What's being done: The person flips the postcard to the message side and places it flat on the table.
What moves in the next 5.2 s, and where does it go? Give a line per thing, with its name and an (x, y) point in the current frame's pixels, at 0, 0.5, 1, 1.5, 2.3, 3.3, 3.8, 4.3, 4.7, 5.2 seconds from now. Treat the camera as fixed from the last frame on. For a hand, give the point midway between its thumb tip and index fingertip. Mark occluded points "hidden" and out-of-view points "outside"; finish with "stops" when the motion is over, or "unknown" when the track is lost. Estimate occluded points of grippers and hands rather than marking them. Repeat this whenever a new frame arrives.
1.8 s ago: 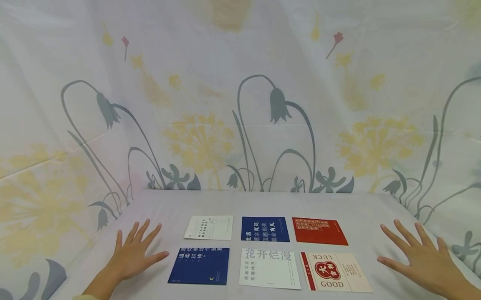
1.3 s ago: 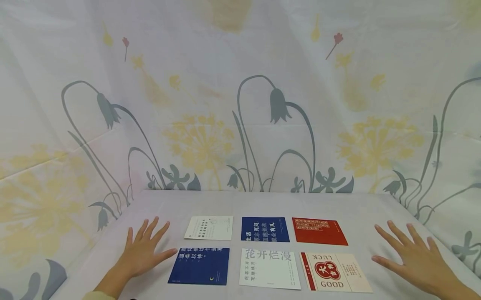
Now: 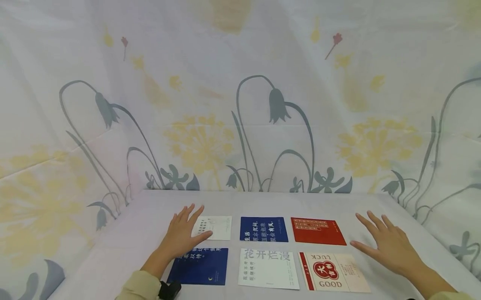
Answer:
red postcard with white back: (318, 231) (318, 231) (318, 231) (318, 231) (318, 231) (318, 231) (317, 231) (316, 226) (318, 219) (319, 214)
left hand: (211, 219) (228, 213) (251, 210) (271, 212) (300, 225) (305, 232) (304, 234) (304, 228) (300, 215) (298, 209)
right hand: (355, 226) (347, 220) (340, 218) (333, 217) (330, 225) (331, 233) (330, 233) (334, 227) (337, 217) (342, 208)

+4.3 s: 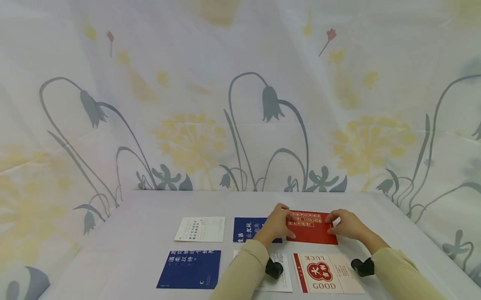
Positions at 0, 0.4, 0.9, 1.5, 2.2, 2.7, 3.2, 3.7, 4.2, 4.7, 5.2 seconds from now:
red postcard with white back: (310, 227) (312, 219) (314, 214) (314, 211) (316, 212) (316, 212) (314, 214) (313, 214) (314, 217) (313, 221) (312, 226)
left hand: (298, 228) (294, 215) (292, 210) (291, 210) (292, 211) (291, 211) (290, 211) (289, 212) (290, 215) (290, 218) (290, 225)
right hand: (328, 227) (332, 217) (336, 208) (339, 209) (344, 207) (343, 209) (341, 210) (339, 213) (341, 214) (340, 222) (338, 227)

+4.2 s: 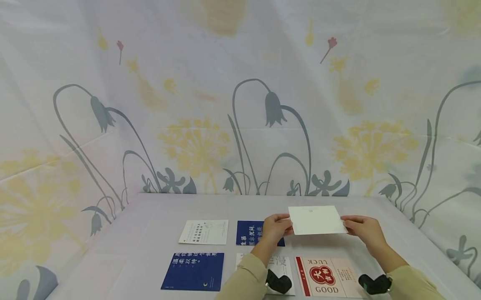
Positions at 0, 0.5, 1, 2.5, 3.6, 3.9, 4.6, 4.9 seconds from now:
red postcard with white back: (316, 220) (315, 224) (314, 229) (313, 234) stops
left hand: (293, 218) (293, 221) (292, 228) (293, 228) (305, 266) (307, 277) (309, 281) (310, 280)
right hand: (343, 218) (343, 226) (341, 230) (342, 232) (339, 267) (345, 278) stops

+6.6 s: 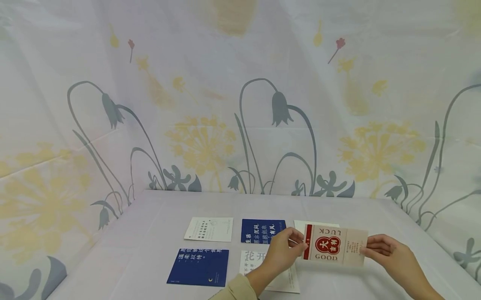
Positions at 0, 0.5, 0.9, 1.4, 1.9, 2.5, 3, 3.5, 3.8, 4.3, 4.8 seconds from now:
cream and red GOOD LUCK postcard: (335, 246) (336, 245) (338, 245) (337, 249) (338, 257) (340, 269) (338, 274) (338, 281) (324, 275) stops
left hand: (307, 241) (306, 240) (307, 241) (307, 245) (306, 250) (306, 256) (307, 261) (306, 264) (307, 261) (295, 247) (282, 240)
right hand: (362, 242) (365, 243) (368, 243) (369, 246) (363, 251) (363, 263) (362, 270) (362, 272) (362, 269) (354, 261) (340, 252)

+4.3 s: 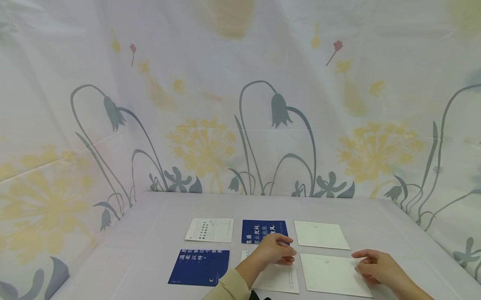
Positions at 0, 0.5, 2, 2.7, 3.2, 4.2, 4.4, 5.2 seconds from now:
blue postcard with columns of text and white back: (265, 231) (265, 231) (265, 231) (265, 231) (265, 231) (265, 230) (265, 231) (264, 219)
left hand: (296, 247) (282, 241) (250, 228) (247, 220) (250, 224) (250, 233) (251, 233) (247, 216)
right hand: (354, 260) (340, 252) (300, 237) (289, 228) (283, 230) (281, 233) (280, 233) (283, 218)

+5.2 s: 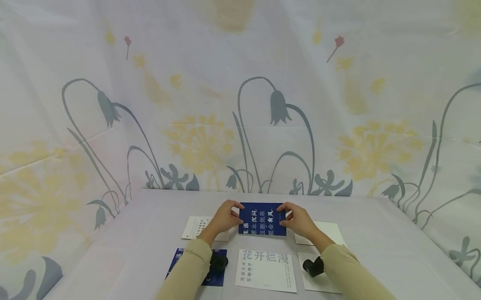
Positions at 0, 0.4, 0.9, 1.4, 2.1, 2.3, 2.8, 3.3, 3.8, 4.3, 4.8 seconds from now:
left hand: (245, 215) (243, 206) (242, 207) (241, 208) (239, 207) (240, 207) (241, 208) (241, 212) (241, 212) (241, 217) (242, 223)
right hand: (281, 216) (286, 209) (287, 210) (287, 209) (288, 209) (288, 209) (287, 211) (286, 213) (286, 213) (284, 218) (284, 224)

